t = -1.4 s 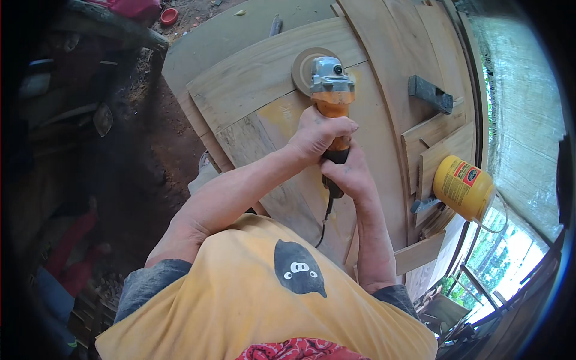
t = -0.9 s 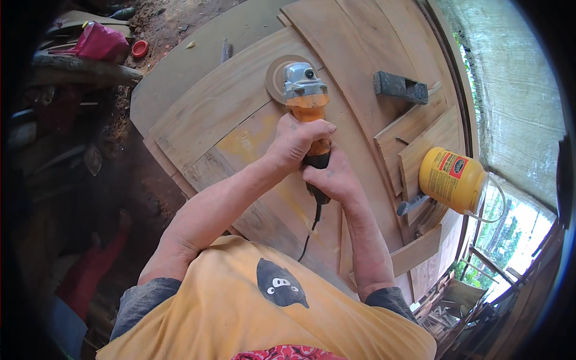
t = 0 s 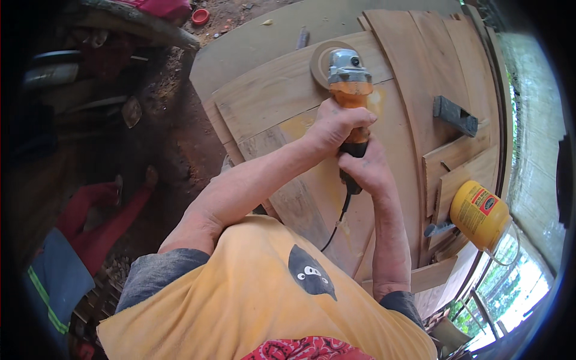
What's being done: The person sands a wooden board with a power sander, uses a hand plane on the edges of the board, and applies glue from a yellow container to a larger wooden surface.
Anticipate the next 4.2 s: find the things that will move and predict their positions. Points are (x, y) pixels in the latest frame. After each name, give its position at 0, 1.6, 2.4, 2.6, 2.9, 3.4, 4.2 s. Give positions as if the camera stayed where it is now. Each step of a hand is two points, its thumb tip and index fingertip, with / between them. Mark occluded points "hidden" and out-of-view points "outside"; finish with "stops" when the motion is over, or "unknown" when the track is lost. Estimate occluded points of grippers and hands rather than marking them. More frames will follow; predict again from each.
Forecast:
orange and black power sander: (351, 106) (273, 136) (366, 97) (365, 90) (369, 98) (318, 135) (336, 111)
left hand: (372, 113)/(367, 109) (309, 141)/(310, 138) (385, 105)/(380, 102) (387, 97)/(381, 94) (389, 107)/(384, 105) (341, 147)/(337, 138) (355, 120)/(351, 116)
right hand: (341, 154)/(345, 142) (293, 188)/(299, 160) (350, 140)/(358, 127) (346, 134)/(357, 120) (353, 145)/(360, 133) (312, 185)/(319, 168) (323, 161)/(328, 149)

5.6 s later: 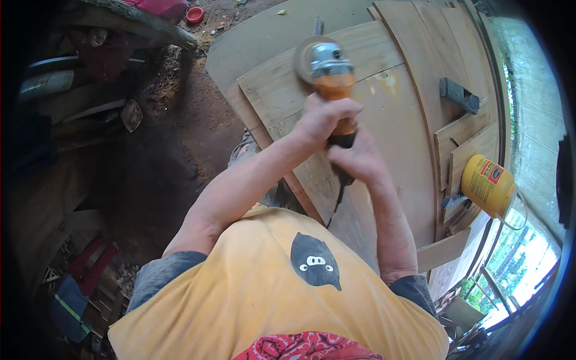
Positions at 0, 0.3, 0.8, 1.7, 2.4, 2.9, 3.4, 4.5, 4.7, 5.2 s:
orange and black power sander: (336, 97) (275, 126) (383, 78) (358, 87) (368, 72) (385, 69) (377, 110) (358, 180) (367, 174) (372, 115)
left hand: (353, 106)/(349, 102) (300, 126)/(299, 125) (400, 80)/(393, 78) (377, 94)/(372, 92) (387, 76)/(380, 74) (405, 72)/(399, 69) (393, 120)/(387, 117) (369, 200)/(367, 192) (381, 188)/(378, 184) (385, 128)/(381, 126)
right hand: (331, 149)/(331, 135) (292, 174)/(301, 150) (369, 111)/(369, 106) (348, 135)/(350, 130) (356, 114)/(357, 108) (375, 103)/(376, 100) (362, 156)/(362, 147) (335, 215)/(345, 197) (346, 207)/(354, 191) (342, 148)/(350, 140)

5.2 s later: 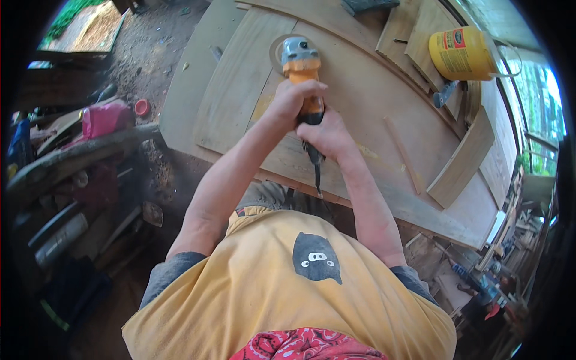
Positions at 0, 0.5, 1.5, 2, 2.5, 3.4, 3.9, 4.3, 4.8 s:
orange and black power sander: (305, 83) (303, 63) (305, 168) (399, 204) (430, 207) (494, 220) (495, 218) (498, 201) (494, 167)
left hand: (322, 85)/(320, 85) (318, 61)/(319, 62) (323, 179)/(321, 173) (402, 213)/(399, 202) (428, 195)/(424, 194) (497, 214)/(490, 210) (493, 219)/(491, 213) (495, 207)/(493, 194) (491, 170)/(488, 167)
right hand: (302, 128)/(308, 115) (297, 101)/(302, 97) (297, 209)/(311, 189) (370, 230)/(379, 208) (405, 253)/(399, 240) (459, 246)/(464, 235) (469, 240)/(473, 225) (483, 198)/(484, 197) (485, 175)/(481, 169)

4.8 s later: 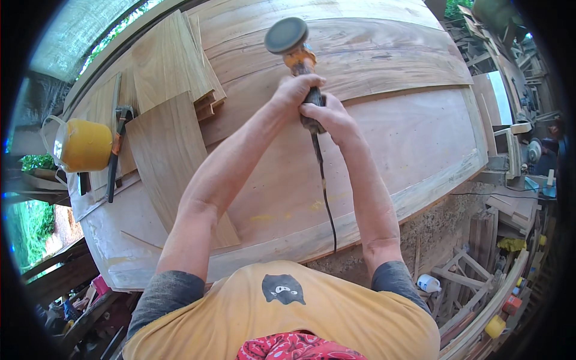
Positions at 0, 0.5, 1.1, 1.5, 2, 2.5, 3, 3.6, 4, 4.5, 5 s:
orange and black power sander: (304, 76) (297, 59) (303, 54) (295, 66) stops
rectangular wooden board: (171, 160) (171, 160) (171, 160) (194, 169) (173, 208) (148, 244) (146, 257) (108, 253) (111, 245) (114, 244) (114, 242)
left hand: (324, 78)/(318, 81) (315, 60)/(291, 68) (171, 207)/(159, 205) (171, 198)/(175, 202) (170, 215)/(188, 210) (142, 253)/(146, 240) (142, 266)/(142, 251) (107, 266)/(104, 258) (104, 252)/(100, 244) (98, 241)/(99, 235) (96, 236)/(97, 228)
right hand: (305, 107)/(306, 102) (293, 84)/(296, 77) (307, 74)/(328, 69) (264, 133)/(278, 124) (161, 271)/(167, 238) (153, 289)/(151, 270) (159, 294)/(153, 275) (123, 270)/(125, 256) (117, 255)/(116, 242) (105, 232)/(101, 218) (105, 230)/(100, 216)

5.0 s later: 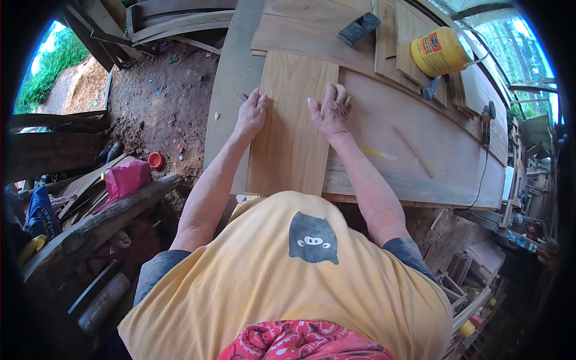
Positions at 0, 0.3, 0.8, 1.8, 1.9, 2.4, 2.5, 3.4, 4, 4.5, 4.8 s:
rectangular wooden board: (293, 121) (293, 124) (294, 125) (295, 124) (295, 124) (301, 124) (301, 124) (301, 121) (292, 122) (292, 122) (322, 118)
left hand: (265, 93)/(262, 86) (270, 72)/(263, 77) (271, 61)/(266, 78) (268, 92)/(260, 81) (267, 91)/(260, 82) (273, 89)/(266, 81) (272, 88)/(265, 79) (261, 155)/(256, 139) (254, 150)/(251, 137) (260, 152)/(251, 136) (315, 204)/(308, 144)
right hand: (310, 99)/(331, 82) (317, 83)/(339, 71) (322, 71)/(341, 62) (320, 94)/(342, 80) (320, 92)/(342, 79) (318, 92)/(346, 79) (317, 92)/(346, 79) (322, 87)/(349, 75) (315, 158)/(330, 142) (318, 138)/(322, 144) (342, 128)/(348, 142)

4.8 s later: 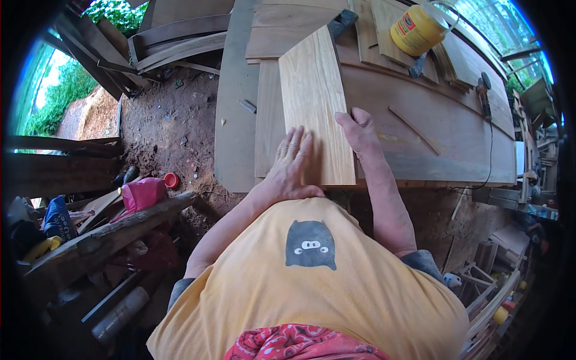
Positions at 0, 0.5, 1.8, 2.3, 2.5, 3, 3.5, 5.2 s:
rectangular wooden board: (317, 108) (289, 111) (277, 114) (349, 116) (434, 126) (486, 148) (498, 146) (511, 156)
black wooden hand plane: (342, 22) (342, 22) (376, 136) (402, 156) (456, 187) (498, 215) (515, 198) (522, 188)
left hand: (321, 188)/(306, 131) (320, 168)/(292, 134) (292, 179)/(292, 178) (301, 196)/(307, 169) (406, 176)/(407, 167) (474, 172)/(480, 151) (491, 174)/(494, 155) (511, 182)/(508, 165)
right hand: (335, 112)/(343, 124) (323, 70)/(338, 65) (373, 148)/(391, 143) (401, 169)/(396, 163) (452, 200)/(445, 192) (493, 232)/(488, 210) (515, 212)/(507, 195) (516, 193)/(518, 192)

